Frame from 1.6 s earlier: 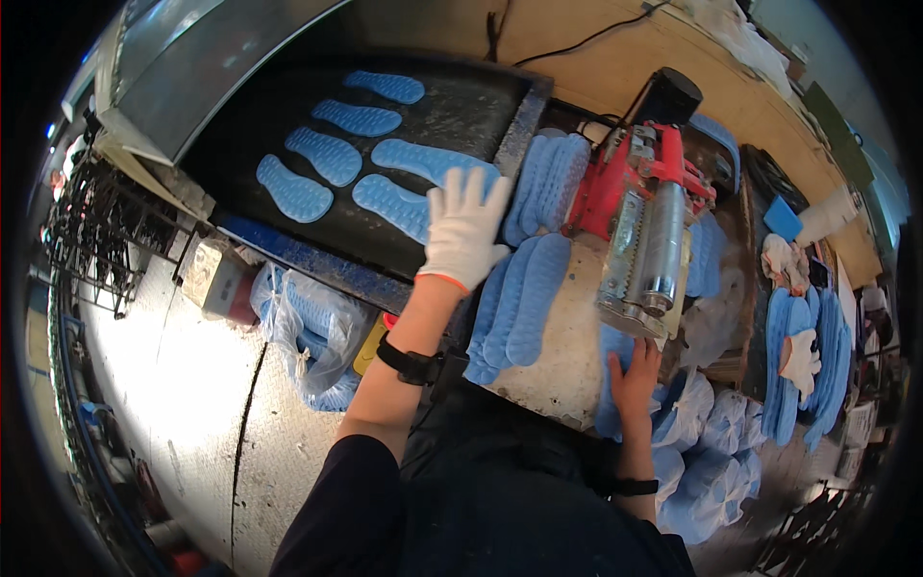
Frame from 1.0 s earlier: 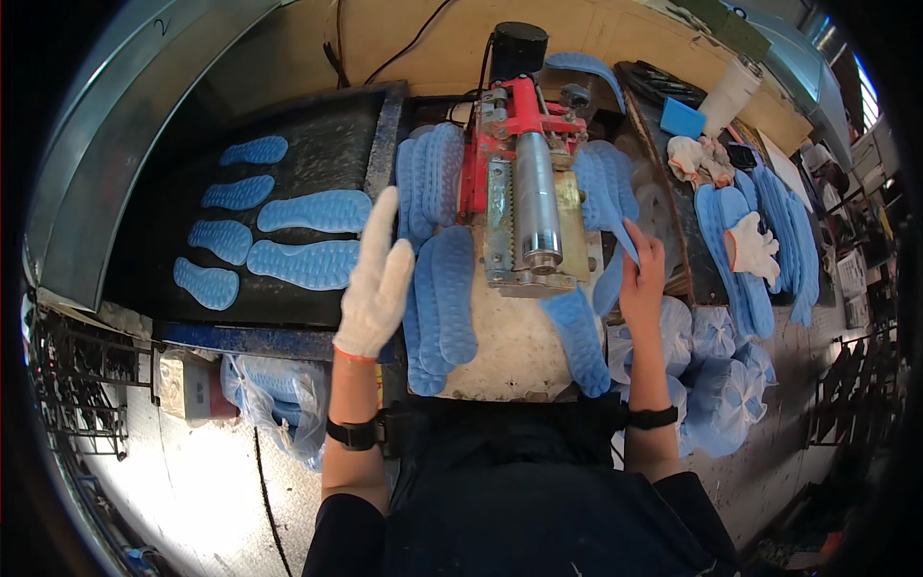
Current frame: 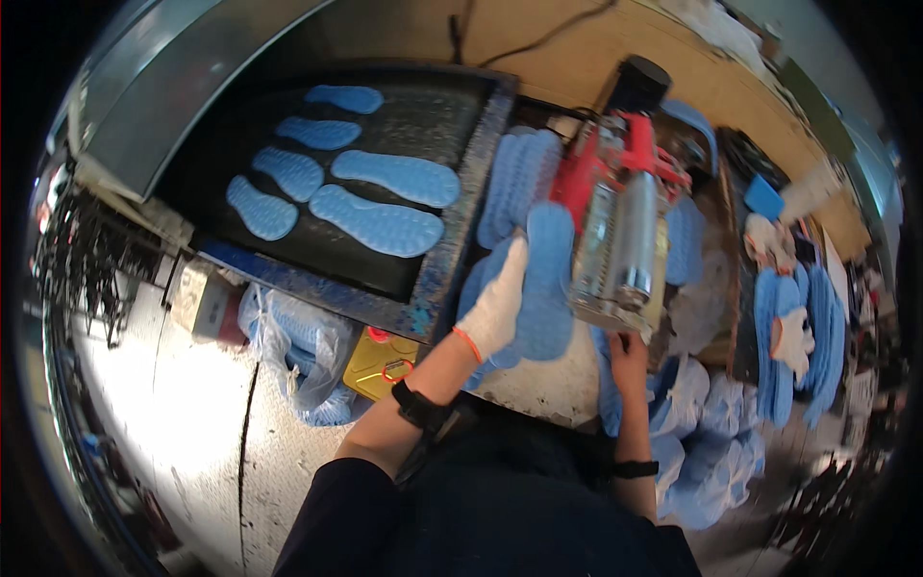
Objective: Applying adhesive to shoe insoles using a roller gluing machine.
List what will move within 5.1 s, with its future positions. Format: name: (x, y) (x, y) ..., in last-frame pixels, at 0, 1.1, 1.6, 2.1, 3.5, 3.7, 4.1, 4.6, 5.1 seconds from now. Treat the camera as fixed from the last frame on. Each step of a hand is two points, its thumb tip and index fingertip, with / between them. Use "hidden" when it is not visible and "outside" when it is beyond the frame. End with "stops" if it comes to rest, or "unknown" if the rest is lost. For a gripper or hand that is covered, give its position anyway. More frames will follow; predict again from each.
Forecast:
blue insole: (547, 281) (440, 135) (405, 130) stops
blue insole: hidden (557, 295) (622, 349) (680, 247) (405, 98) (419, 93) stops
left hand: (514, 241)/(528, 244) (411, 97)/(393, 107) (472, 242)/(481, 229) (500, 229)/(502, 185) (396, 90)/(414, 95) (431, 96)/(448, 103) (508, 292)/(479, 253) (552, 274)/(557, 238) (520, 279)/(516, 246)
right hand: (613, 334)/(613, 329) (551, 312)/(564, 291) (624, 335)/(633, 314) (690, 283)/(692, 251) (597, 340)/(606, 320) (602, 339)/(612, 320) (602, 340)/(632, 320) (592, 324)/(624, 297) (583, 310)/(603, 291)

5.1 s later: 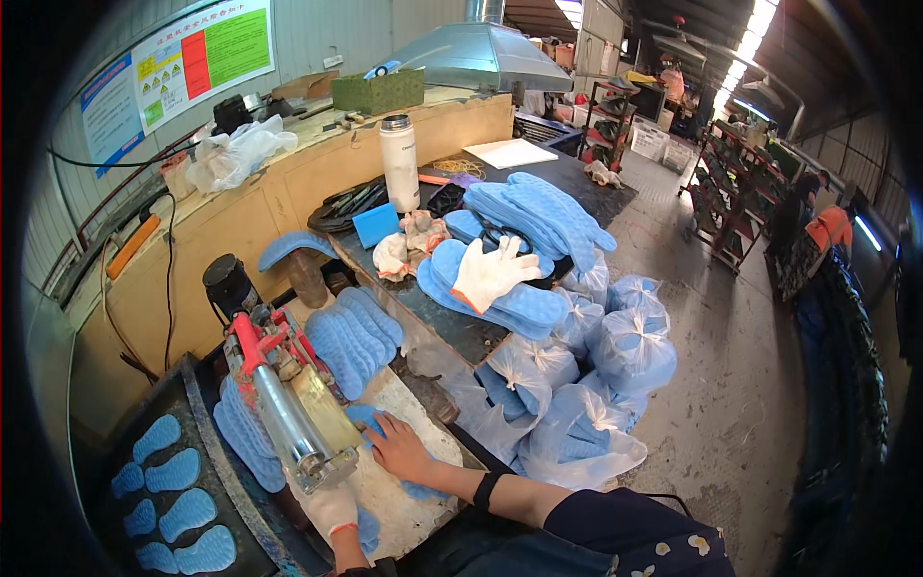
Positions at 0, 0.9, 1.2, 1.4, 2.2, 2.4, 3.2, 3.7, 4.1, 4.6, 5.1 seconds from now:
blue insole: (389, 447) (389, 447) (389, 447) (389, 447) (389, 447) (389, 447) (402, 447) (354, 389) (344, 405) (300, 424) (337, 510)
blue insole: (366, 528) (366, 528) (366, 528) (366, 528) (366, 528) (366, 528) (366, 528) (366, 528) (366, 528) (366, 528) (347, 518)
left hand: (327, 477)/(298, 465) (328, 474)/(311, 466) (341, 476)/(321, 470) (337, 476)/(319, 475) (336, 479)/(326, 471) (327, 481)/(322, 481) (296, 486)/(272, 479) (237, 481)/(219, 452) (241, 434)/(222, 400) (246, 460)/(233, 435) (281, 502)/(309, 476)
right hand: (376, 448)/(368, 425) (375, 448)/(367, 426) (371, 446)/(364, 424) (365, 447)/(357, 425) (371, 454)/(363, 430) (385, 457)/(372, 433) (408, 416)/(407, 404) (387, 393)/(359, 378) (375, 410)/(345, 403) (399, 382)/(383, 374) (390, 452)/(386, 446)

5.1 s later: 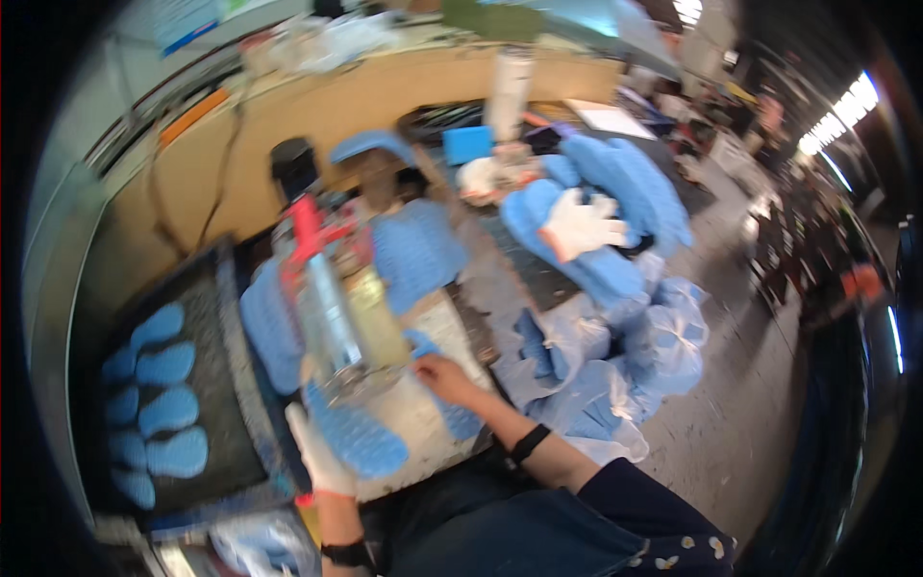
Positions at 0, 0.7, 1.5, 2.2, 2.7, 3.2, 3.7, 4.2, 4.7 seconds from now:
blue insole: (353, 430) (242, 420) (218, 427) stops
blue insole: (339, 426) (324, 420) (342, 404) (357, 310) (303, 342) (261, 435) (218, 378) (199, 391) (199, 388)
left hand: (289, 407)/(326, 384) (213, 429)/(221, 408) (204, 454)/(219, 445) (244, 399)/(253, 356) (284, 342)/(286, 317) (233, 417)/(250, 389) (189, 379)/(201, 373) (288, 385)/(253, 352) (293, 389)/(275, 367)
right hand: (412, 376)/(410, 369) (359, 410)/(356, 362) (364, 397)/(368, 357) (436, 293)/(397, 277) (440, 335)/(432, 314) (433, 365)/(425, 350) (432, 368)/(423, 354) (430, 368)/(424, 357) (440, 370)/(443, 345)

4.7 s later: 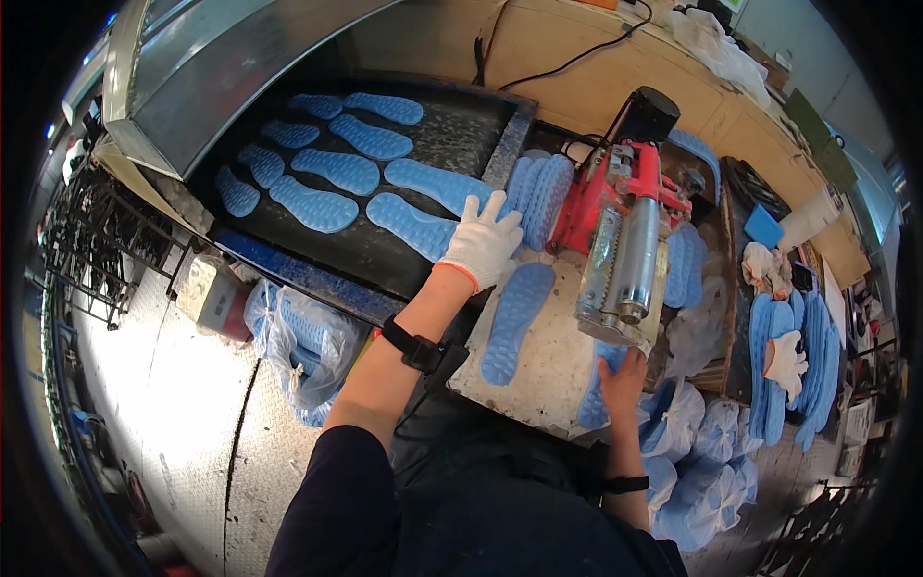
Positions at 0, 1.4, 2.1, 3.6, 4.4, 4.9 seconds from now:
blue insole: (600, 387) (576, 277) (472, 148) stops
blue insole: (515, 322) (515, 322) (520, 321) (658, 263) (533, 319) (471, 105)
left hand: (512, 264)/(514, 234) (554, 243)/(563, 230) (435, 126)/(457, 128) (620, 217)/(624, 181) (505, 259)/(531, 264) (437, 81)/(457, 88)
right hand: (606, 359)/(627, 345) (608, 345)/(616, 329) (519, 325)/(542, 305) (690, 304)/(686, 271) (593, 330)/(605, 315) (581, 334)/(588, 317)

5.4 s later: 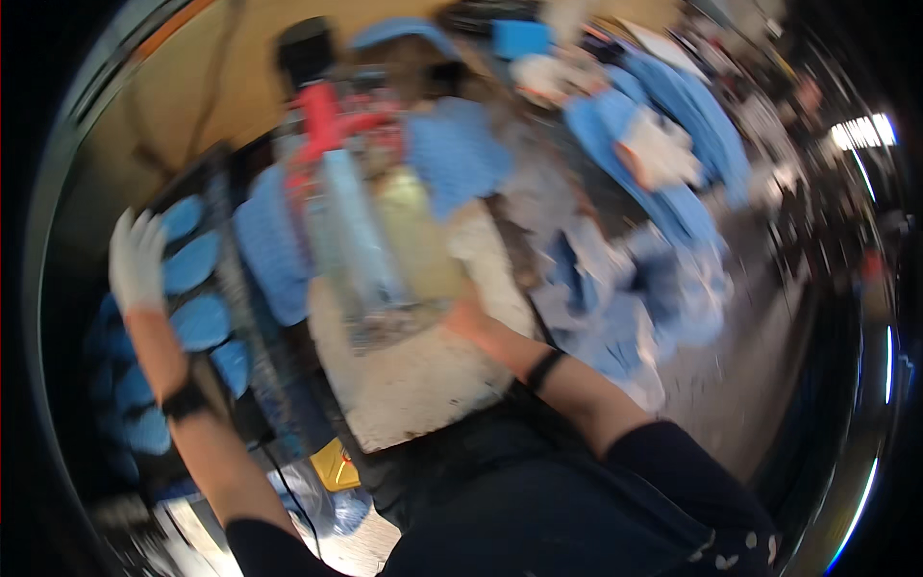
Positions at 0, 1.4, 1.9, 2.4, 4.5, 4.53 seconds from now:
left hand: (136, 230)/(138, 206) (412, 346)/(412, 357) (414, 350)/(414, 360) (421, 349)/(420, 359) (461, 316)/(429, 287) (462, 316)/(430, 287)
right hand: (424, 291)/(420, 273) (490, 287)/(502, 281) (485, 268)/(503, 270) (569, 305)/(575, 297) (498, 282)/(506, 265) (499, 281)/(506, 263)

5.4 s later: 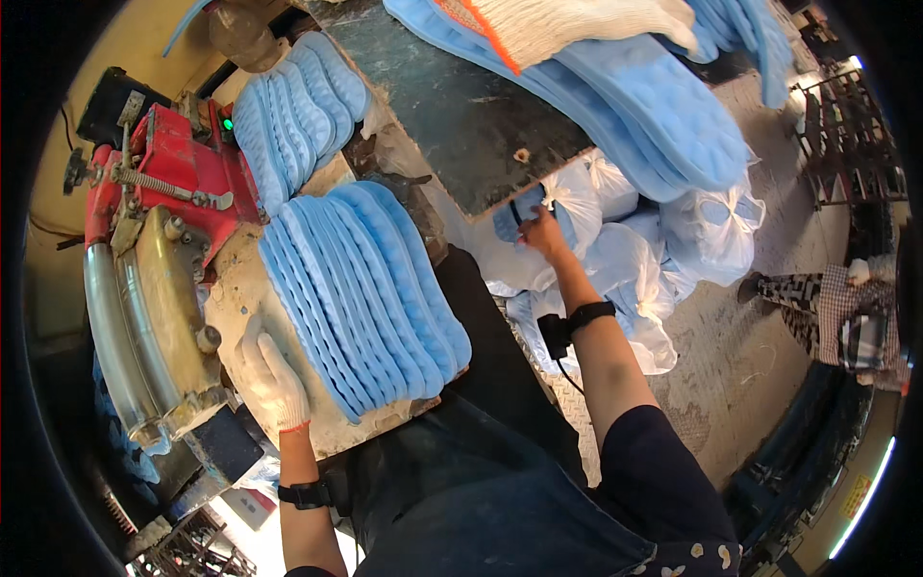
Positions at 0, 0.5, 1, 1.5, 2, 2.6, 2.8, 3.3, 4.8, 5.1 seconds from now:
small stack of blue insoles: hidden hidden hidden hidden hidden (581, 249) (624, 279) (373, 485) (250, 392) (250, 385)
white glove with orange cuff: (577, 25) (577, 25) (577, 25) (577, 25) (577, 25) (577, 25) (577, 25) (577, 25) (577, 25) outside
left hand: (261, 337)/(255, 320) (260, 343)/(251, 323) (263, 343)/(253, 324) (266, 338)/(256, 318) (270, 337)/(259, 316) (258, 352)/(242, 333) (272, 373)/(265, 354) (429, 510)/(419, 482) (273, 358)/(239, 329) (281, 354)/(262, 323)
right hand: (525, 219)/(524, 208) (571, 192)/(576, 176) (620, 207)/(615, 193) (623, 238)/(618, 224) (624, 239)/(618, 227) (590, 208)/(573, 204) (644, 284)/(629, 264) (453, 491)/(399, 453) (392, 254)/(353, 167) outside

